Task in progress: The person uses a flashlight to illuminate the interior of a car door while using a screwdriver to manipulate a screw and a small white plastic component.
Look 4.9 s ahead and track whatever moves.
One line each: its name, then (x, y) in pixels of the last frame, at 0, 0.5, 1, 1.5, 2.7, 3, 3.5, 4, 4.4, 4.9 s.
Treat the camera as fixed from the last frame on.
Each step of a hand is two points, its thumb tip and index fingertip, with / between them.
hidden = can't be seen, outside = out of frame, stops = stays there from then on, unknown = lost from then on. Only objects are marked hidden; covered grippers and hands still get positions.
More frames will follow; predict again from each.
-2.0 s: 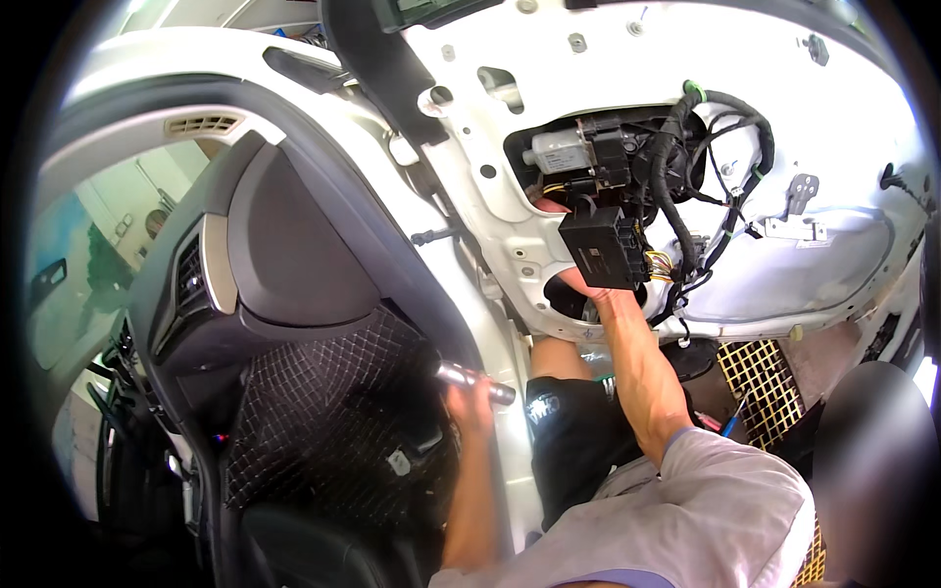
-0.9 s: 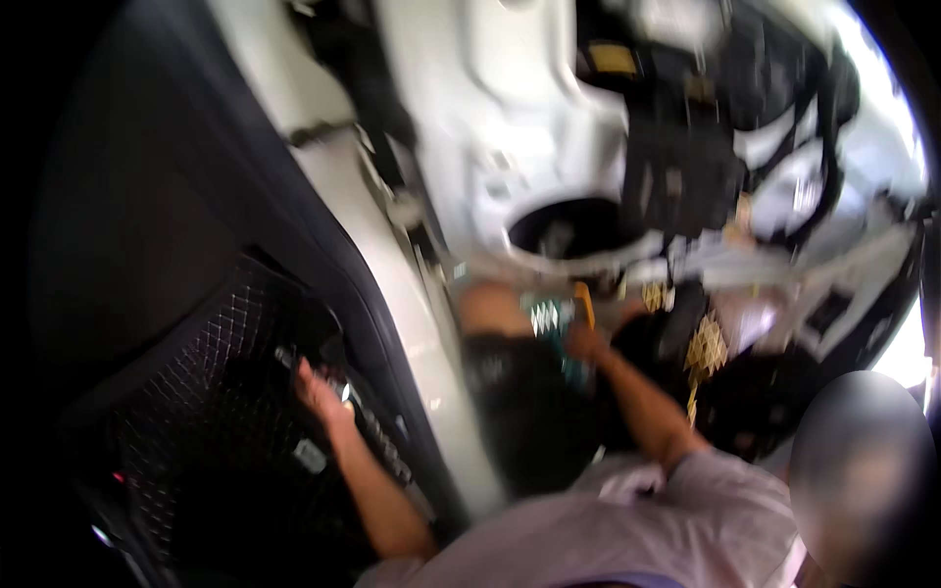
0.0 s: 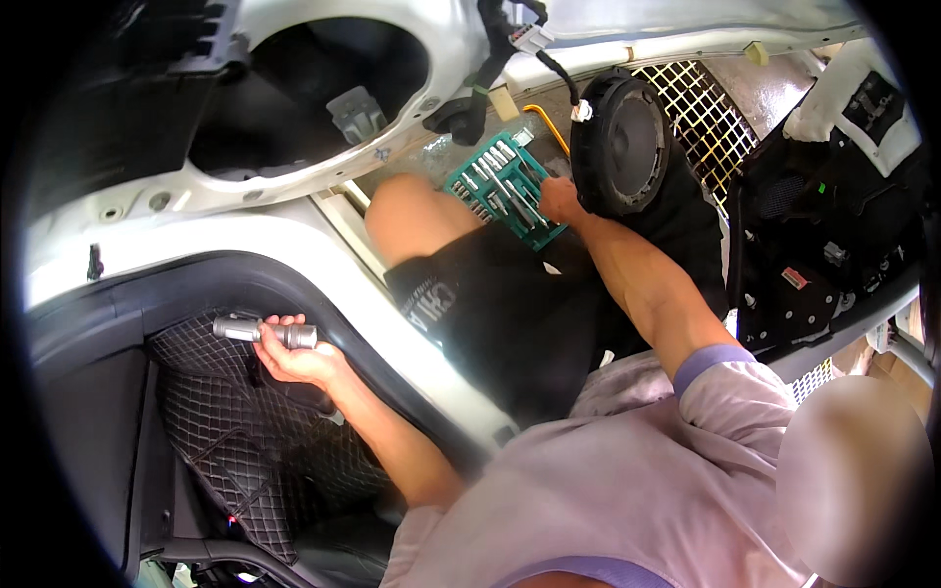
silver flashlight: (266, 332) (278, 343) (275, 336) (289, 313) (298, 314) (300, 311) (303, 314) (304, 336) (291, 372) (290, 364)
black-handled socket screwdriver: (535, 175) (513, 197) (514, 191) (545, 251) (561, 198) (560, 200) hidden hidden hidden hidden
left hand: (262, 325)/(265, 319) (267, 330)/(263, 323) (271, 321)/(266, 317) (293, 292)/(292, 292) (301, 289)/(303, 291) (304, 285)/(305, 288) (309, 290)/(305, 295) (307, 317)/(299, 320) (299, 334)/(293, 328) (297, 335)/(300, 290)
right hand: (546, 196)/(548, 193) (520, 208)/(526, 203) (517, 218)/(527, 202) (537, 247)/(535, 246) (525, 198)/(538, 209) (526, 207)/(540, 212) (506, 204)/(514, 203) (501, 215)/(511, 204) (481, 252)/(494, 230) (310, 321)/(327, 333)

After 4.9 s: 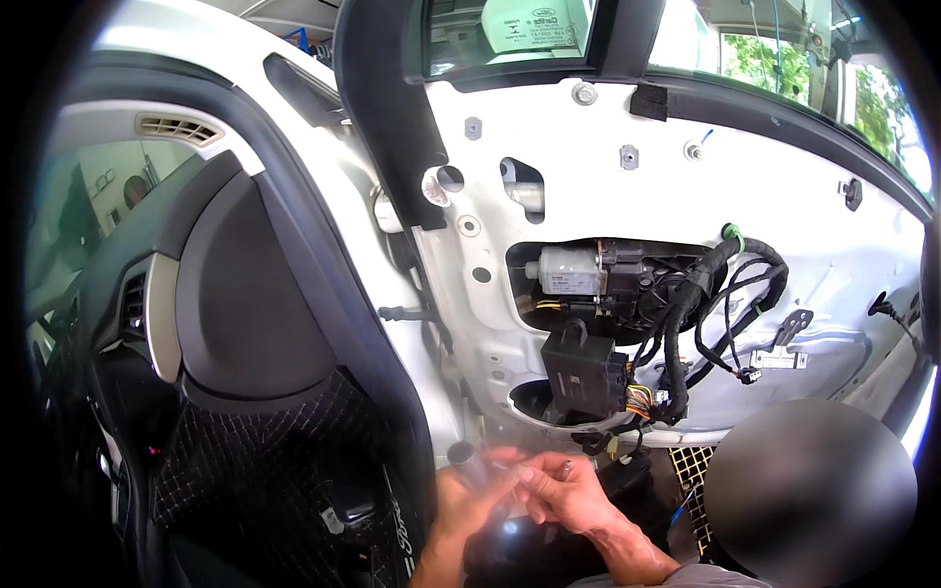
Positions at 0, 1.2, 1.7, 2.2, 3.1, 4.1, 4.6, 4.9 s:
silver flashlight: (482, 481) (430, 444) (421, 444) (452, 453) (399, 376) (487, 394) (438, 464) (430, 468)
black-handled socket screwdriver: hidden (506, 484) (507, 485) (511, 474) (668, 388) (557, 295) (546, 237) (557, 237)
chrome deep socket: (566, 470) (452, 430) (446, 431) (469, 432) (654, 254) (504, 226) (522, 201) (526, 191)
left hand: (516, 473)/(515, 460) (458, 426)/(460, 412) (462, 432)/(460, 417) (481, 438)/(475, 416) (470, 417)/(380, 361) (532, 399)/(461, 417) (467, 482)/(402, 495) (465, 471)/(406, 486)
right hand: (525, 472)/(512, 482) (516, 504)/(511, 468) (514, 503)/(505, 472) (520, 501)/(507, 481) (674, 457)/(673, 370) (574, 320)/(563, 281) (550, 279)/(561, 242) (551, 261)/(586, 218)

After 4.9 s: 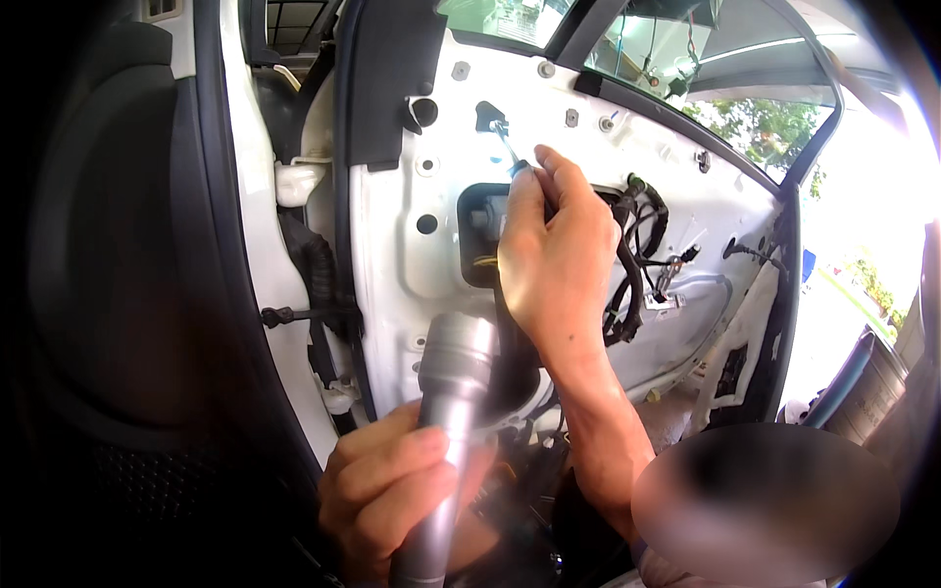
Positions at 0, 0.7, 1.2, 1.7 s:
silver flashlight: (441, 448) (346, 412) (366, 384) (410, 407)
black-handled socket screwdriver: (522, 168) (526, 161) (520, 175) (499, 186)
left hand: (472, 445)/(438, 475) (381, 385)/(330, 381) (398, 368)/(390, 358) (436, 399)/(426, 395)
right hand: (524, 183)/(542, 155) (523, 158)/(519, 181) (521, 147)/(502, 161) (524, 168)/(483, 159)

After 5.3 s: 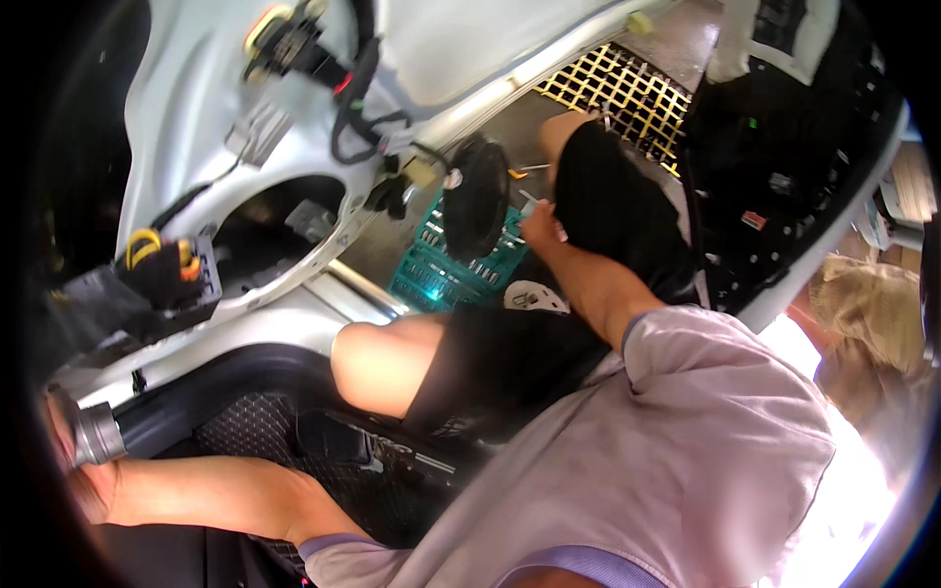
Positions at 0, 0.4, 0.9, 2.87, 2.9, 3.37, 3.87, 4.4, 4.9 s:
silver flashlight: hidden (80, 424) (89, 442) hidden hidden hidden (74, 419) hidden hidden
ratchet wrench with dark handle: hidden hidden hidden hidden hidden hidden (471, 272) (148, 487) (95, 475)
right hand: (526, 224)/(538, 211) (458, 309)/(453, 305) (501, 272)/(500, 272) (573, 250)/(574, 239) (571, 251)/(573, 241) (566, 250)/(568, 242) (476, 291)/(467, 269) unknown

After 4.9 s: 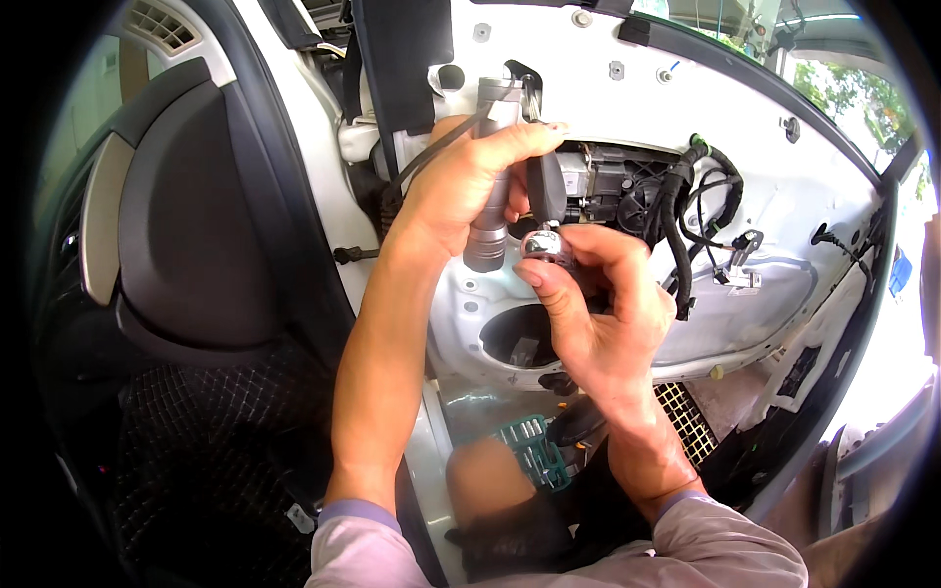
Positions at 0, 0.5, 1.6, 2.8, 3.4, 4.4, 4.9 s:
silver flashlight: (491, 173) (488, 170) (469, 151) (495, 154) (496, 148) (491, 142) (483, 134)
black-handled socket screwdriver: (543, 162) (544, 177) (520, 166) (555, 160) (542, 145) (546, 141) (527, 138)
ratchet wrench with dark handle: (559, 260) (525, 277) (466, 264) (490, 270) (547, 222) (503, 266) (503, 265)
left hand: (548, 132)/(555, 132) (557, 139)/(558, 151) (542, 143)/(529, 165) (568, 130)/(551, 146) (555, 119)/(547, 136) (559, 113)/(541, 128) (547, 102)/(534, 118)
right hand: (523, 272)/(565, 236) (537, 283)/(563, 254) (536, 239)/(484, 218) (524, 181)/(516, 176) (519, 183)/(531, 186) (514, 182)/(519, 175) (483, 187)/(505, 174)

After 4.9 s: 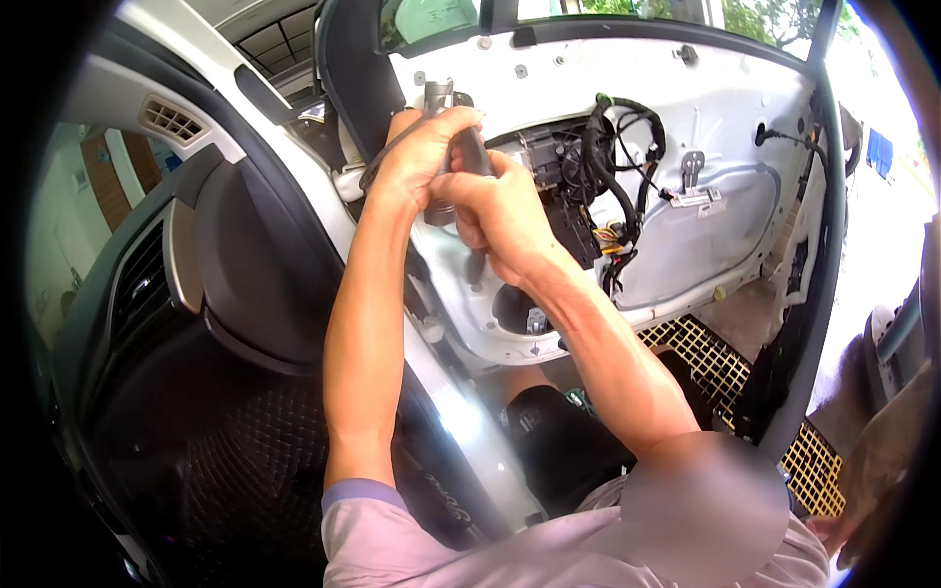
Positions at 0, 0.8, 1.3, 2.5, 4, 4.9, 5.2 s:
silver flashlight: (438, 151) (438, 167) (443, 204) (443, 164) (422, 259) (422, 268) (416, 240)
ratchet wrench with dark handle: (478, 235) (502, 214) (492, 217) hidden hidden hidden hidden
left hand: (475, 113)/(471, 128) (482, 124)/(474, 134) (491, 120)/(485, 129) (487, 121)/(478, 132) (501, 248)/(420, 216) (488, 248)/(419, 229) (468, 212)/(410, 197)
right hand: (446, 185)/(460, 173) (483, 218)/(492, 176) (476, 224)/(474, 199) (458, 266)/(500, 209) (477, 150)/(488, 119) (469, 148)/(482, 127) (470, 153)/(474, 129)

